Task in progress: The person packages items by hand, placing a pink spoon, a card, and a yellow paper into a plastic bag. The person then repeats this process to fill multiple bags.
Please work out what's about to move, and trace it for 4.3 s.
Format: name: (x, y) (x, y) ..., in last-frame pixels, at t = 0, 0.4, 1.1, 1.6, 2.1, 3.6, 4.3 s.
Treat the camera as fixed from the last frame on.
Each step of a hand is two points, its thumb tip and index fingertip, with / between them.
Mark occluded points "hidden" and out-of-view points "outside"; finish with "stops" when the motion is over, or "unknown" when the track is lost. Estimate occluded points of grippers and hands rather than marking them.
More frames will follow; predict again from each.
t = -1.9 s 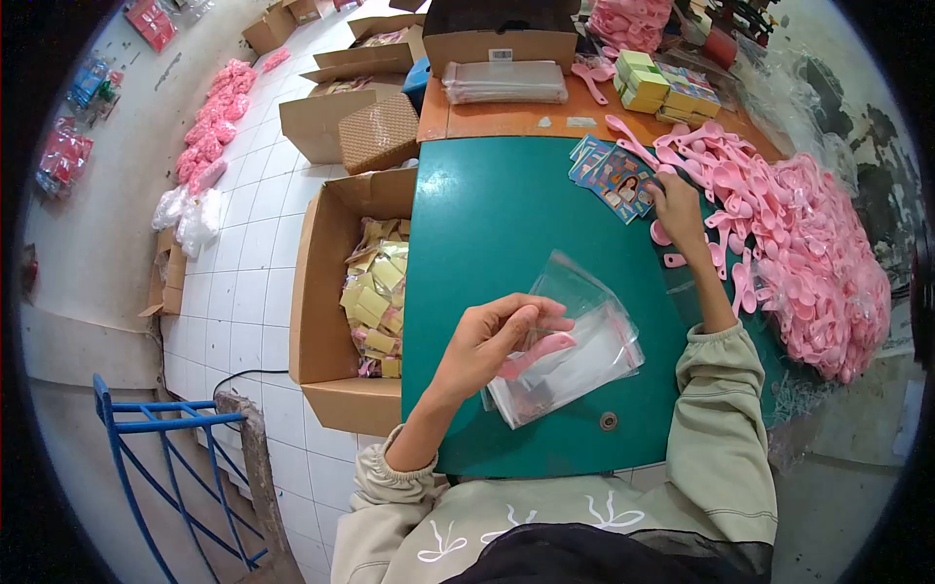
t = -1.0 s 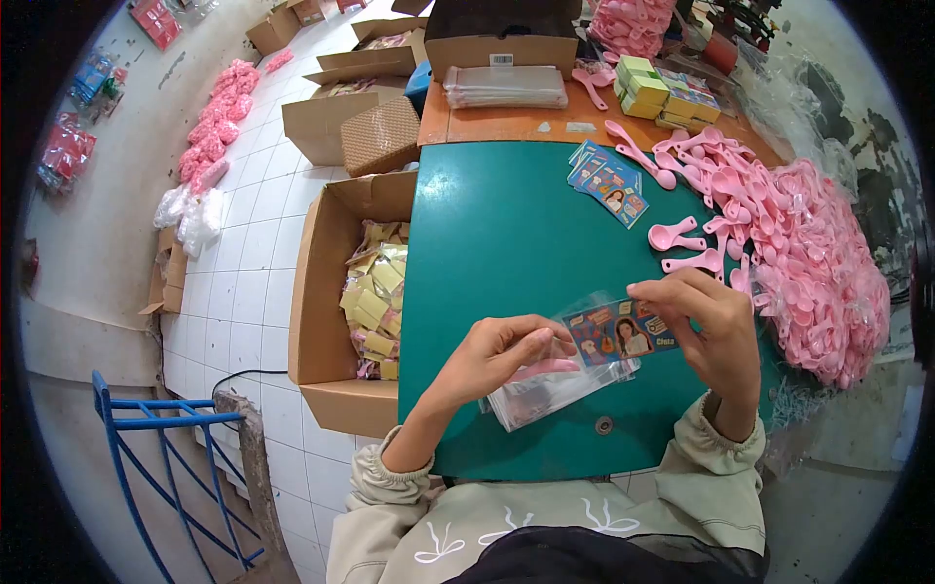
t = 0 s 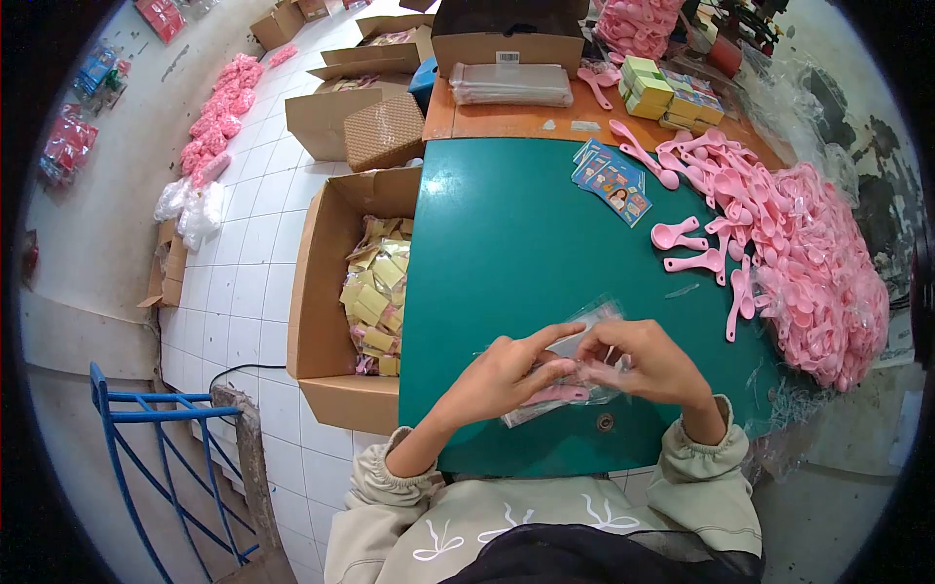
clear plastic bag: (562, 375) (561, 319) (542, 327) (540, 341) (538, 346) (543, 350) (546, 350)
pink plastic spoon: (557, 394) (528, 290) (534, 275) (530, 291) (531, 292) (534, 302) (536, 309)
blue picture card with yellow back: (562, 365) (555, 312) (542, 317) (540, 332) (538, 334) (545, 343) (546, 350)
left hand: (573, 366)/(579, 325) (547, 360)/(508, 295) (521, 402)/(514, 354) (522, 389)/(525, 354) (515, 391)/(535, 386) (523, 399)/(518, 390) (526, 394)/(518, 385)
right hand: (586, 373)/(584, 358) (596, 360)/(586, 337) (534, 405)/(538, 389) (534, 430)/(537, 419) (757, 260)/(765, 235) (574, 390)/(574, 379) (576, 379)/(581, 371)

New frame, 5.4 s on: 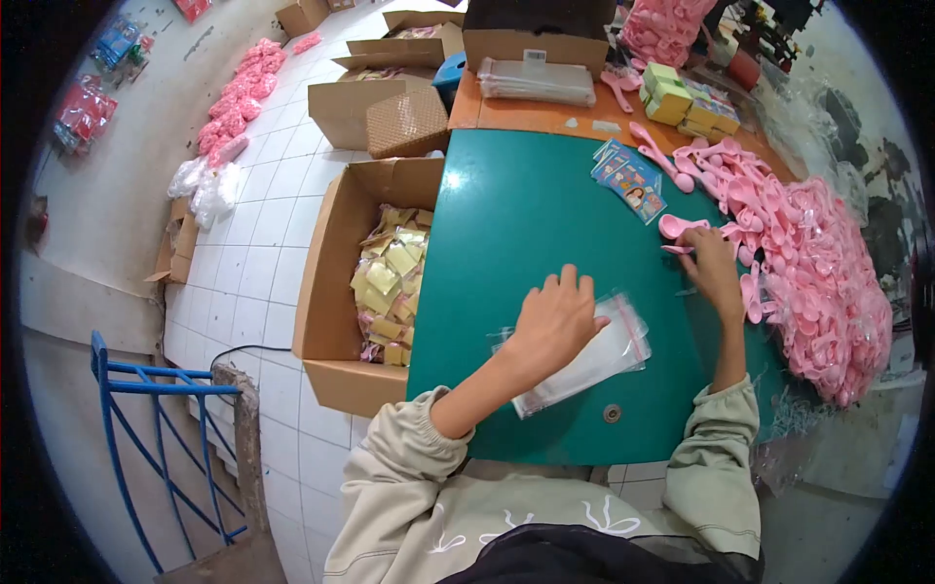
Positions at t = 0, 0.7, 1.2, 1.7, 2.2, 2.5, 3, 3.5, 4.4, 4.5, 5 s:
clear plastic bag: hidden hidden (557, 303) (549, 301) (566, 266) (536, 223) (532, 223) (541, 232) (544, 251) (551, 257) (548, 277)
pink plastic spoon: (684, 250) (639, 257) (638, 259) (638, 257) (603, 245) (529, 233) (518, 249) (520, 255) (526, 266) (531, 273) (531, 290)
blue picture card with yellow back: (644, 201) (644, 201) (644, 201) (644, 201) (644, 201) (647, 200) (650, 197) (625, 169) (606, 229) (597, 241) (572, 266)
left hand: (590, 321)/(581, 288) (574, 297)/(566, 284) (574, 284)/(569, 269) (572, 278)/(570, 258) (577, 246)/(583, 243) (549, 171)/(570, 193) (542, 185)/(557, 205) (550, 194)/(561, 218) (567, 216)/(569, 235) (574, 226)/(576, 233) (585, 243)/(577, 208)
right hand: (685, 253)/(686, 242) (667, 237)/(668, 220) (675, 242)/(680, 234) (677, 249)/(692, 243) (628, 221)/(648, 214) (597, 213)/(576, 218) (656, 196)/(666, 182) (638, 171)/(630, 153) (621, 202)/(622, 190) (606, 220)/(615, 206) (596, 262)/(597, 256)

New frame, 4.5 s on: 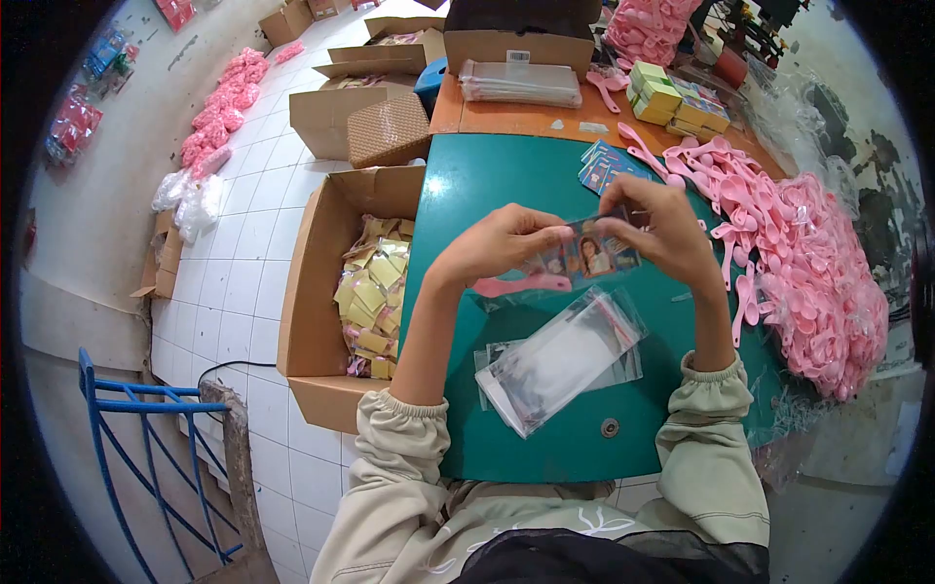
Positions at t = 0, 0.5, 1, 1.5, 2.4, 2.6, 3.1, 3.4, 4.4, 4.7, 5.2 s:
clear plastic bag: (541, 267) (538, 289) (547, 260) (578, 262) (548, 264) (549, 259) (552, 261) stops
pink plastic spoon: (520, 285) (521, 303) (527, 273) (566, 278) (563, 288) hidden hidden hidden (569, 286) (577, 289) (572, 300)
blue picture card with yellow back: (592, 250) (564, 277) (565, 242) (580, 250) (547, 242) (549, 238) (552, 243) (551, 246) (550, 246) (555, 252) (549, 260)
left hand: (565, 233)/(567, 240) (578, 252)/(567, 214) (522, 252)/(533, 226) (542, 241)/(552, 219) (537, 314)/(521, 270) (535, 315)/(523, 266) (524, 310)/(509, 254) (521, 308)/(504, 249) (534, 291)/(554, 286) (530, 306)/(539, 290) (540, 303)/(529, 300)
right hand: (599, 226)/(609, 211) (589, 271)/(591, 265) (600, 238)/(607, 244) (600, 246)/(615, 242) (563, 274)/(556, 253) (562, 278)/(556, 253) (543, 331)/(549, 320) (540, 335)/(546, 322) (614, 303)/(617, 252) (586, 303)/(590, 290) (582, 290)/(585, 289)

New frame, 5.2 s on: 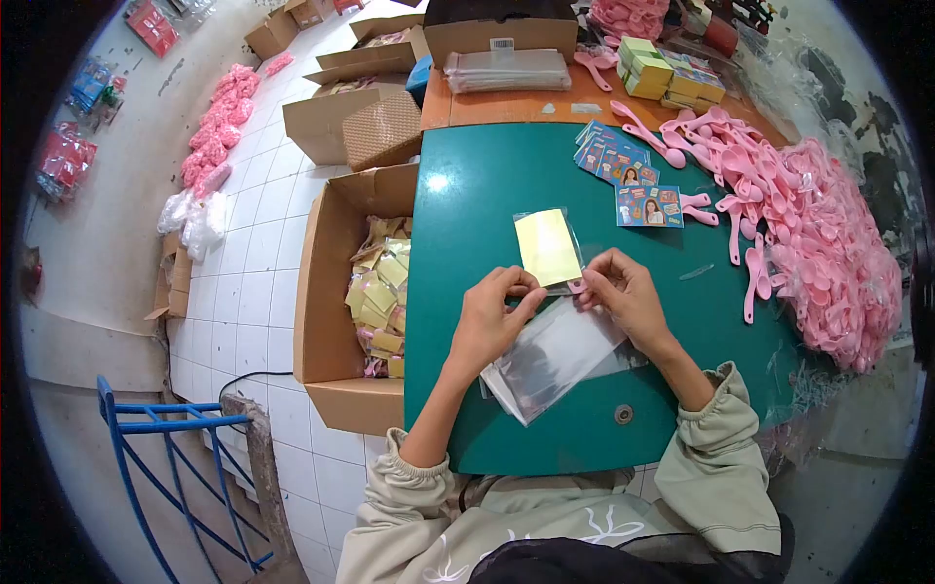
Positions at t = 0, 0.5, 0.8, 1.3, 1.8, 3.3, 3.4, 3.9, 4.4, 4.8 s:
clear plastic bag: (549, 254) (547, 253) (546, 256) (563, 275) (581, 296) (553, 333) (553, 333) (564, 328) (557, 310) (556, 312)
pink plastic spoon: (700, 215) (700, 215) (700, 215) (690, 210) (695, 220) (641, 265) (646, 261) (647, 261) (647, 267) (642, 270)
pink plastic spoon: (695, 200) (695, 200) (695, 200) (684, 200) (682, 199) (666, 183) stops
left hand: (543, 292)/(532, 289) (534, 286)/(522, 278) (534, 291)/(526, 256) (371, 252)/(354, 238) (581, 298)/(576, 277) (581, 282)/(583, 282) (584, 285)/(585, 285) (585, 285)/(587, 288) (577, 272)/(580, 277) (580, 277)/(583, 282)
right hand: (585, 275)/(588, 274) (581, 273)/(587, 266) (586, 274)/(583, 253) (695, 219)/(693, 194) (699, 230)/(701, 214) (672, 243)/(695, 229) (675, 241)/(699, 230) (677, 241)/(701, 232) (677, 250)/(703, 240) (672, 252)/(698, 242)

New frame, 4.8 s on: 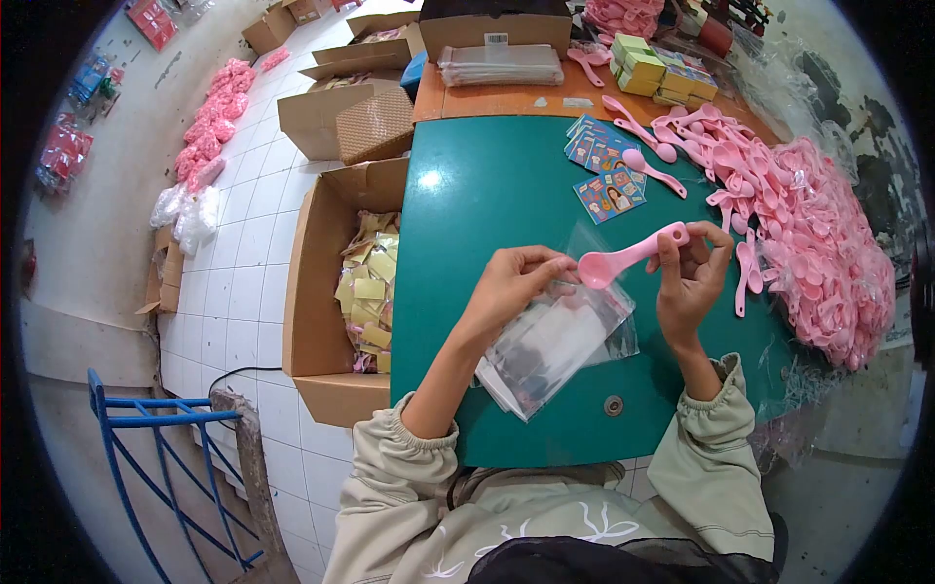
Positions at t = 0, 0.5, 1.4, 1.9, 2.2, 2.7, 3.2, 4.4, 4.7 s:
clear plastic bag: (545, 299) (551, 304) (558, 303) (551, 282) (531, 203) (523, 211) (520, 214) (576, 202) (593, 204)
blue picture card with yellow back: (609, 196) (609, 196) (609, 196) (609, 196) (609, 195) (616, 171) (595, 198) (577, 196) (569, 195)
pink plastic spoon: (631, 255) (629, 250) (636, 256) (543, 296) (512, 243) (499, 239) (496, 242) (557, 224) (578, 224)
left hand: (569, 264)/(572, 270) (577, 267)/(581, 274) (582, 271)/(586, 269) (558, 231)/(577, 250) (525, 161)/(546, 179) (523, 173)/(539, 189) (527, 180)/(538, 198) (514, 217)/(521, 159) (531, 218)/(533, 147)
right hand: (662, 238)/(687, 228) (662, 234)/(685, 224) (662, 235)/(685, 226) (636, 268)/(602, 228) (623, 195)/(617, 162) (626, 179)/(622, 155) (621, 184)/(608, 161) (608, 197)/(632, 193) (609, 191)/(617, 193)

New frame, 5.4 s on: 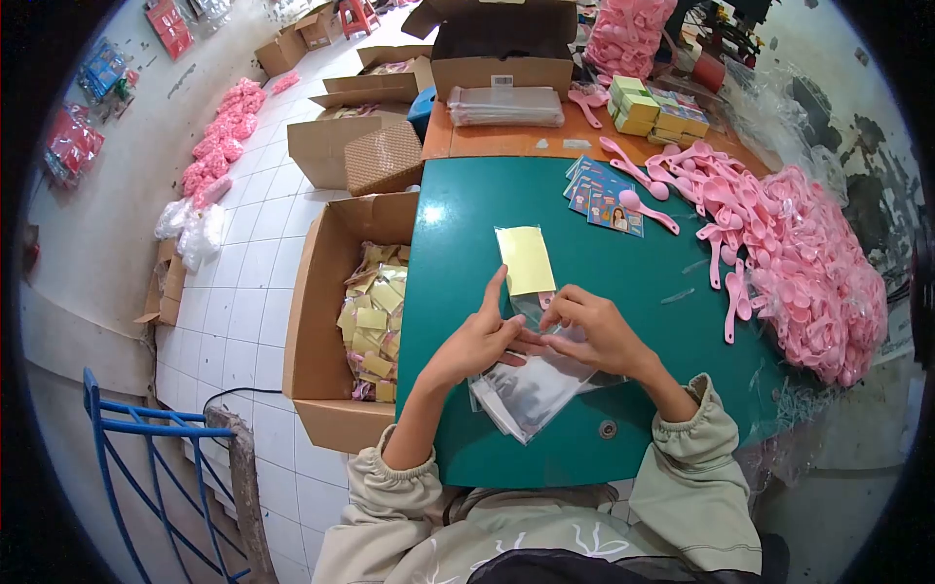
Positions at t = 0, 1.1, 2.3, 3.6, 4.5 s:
clear plastic bag: (527, 277) (525, 285) (520, 274) (507, 258) (362, 272)
blue picture card with yellow back: (526, 260) (521, 266) (514, 256) (504, 252) (362, 267)
pink plastic spoon: (546, 299) (547, 302) (537, 282) (533, 286) hidden
left hand: (522, 315)/(504, 272) (525, 308)/(536, 284) (508, 296)/(523, 278) (502, 297)/(483, 297) (355, 294)/(337, 263)
right hand: (550, 343)/(548, 325) (756, 212)/(757, 205) (552, 305)/(552, 279) (540, 278)/(543, 274) (670, 229)/(669, 213)

